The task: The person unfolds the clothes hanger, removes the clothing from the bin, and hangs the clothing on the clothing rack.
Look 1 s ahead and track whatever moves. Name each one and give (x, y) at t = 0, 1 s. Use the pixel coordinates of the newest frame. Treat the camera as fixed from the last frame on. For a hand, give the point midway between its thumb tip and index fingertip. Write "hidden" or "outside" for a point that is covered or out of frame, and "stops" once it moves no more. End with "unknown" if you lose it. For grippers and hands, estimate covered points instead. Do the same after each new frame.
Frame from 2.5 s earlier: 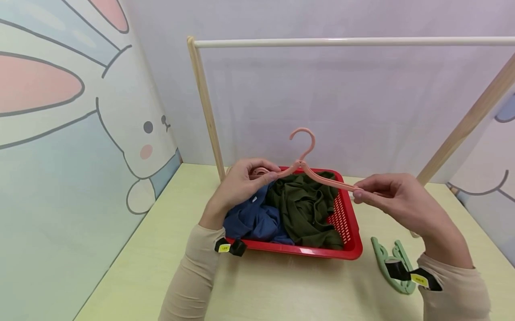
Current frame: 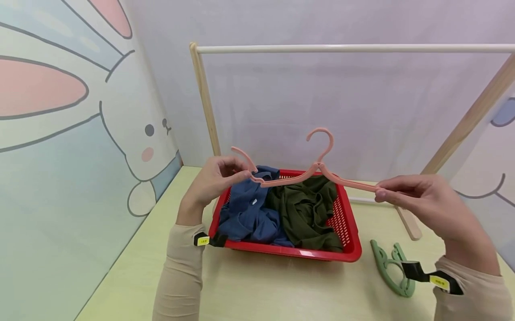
left hand: (249, 175) (249, 191)

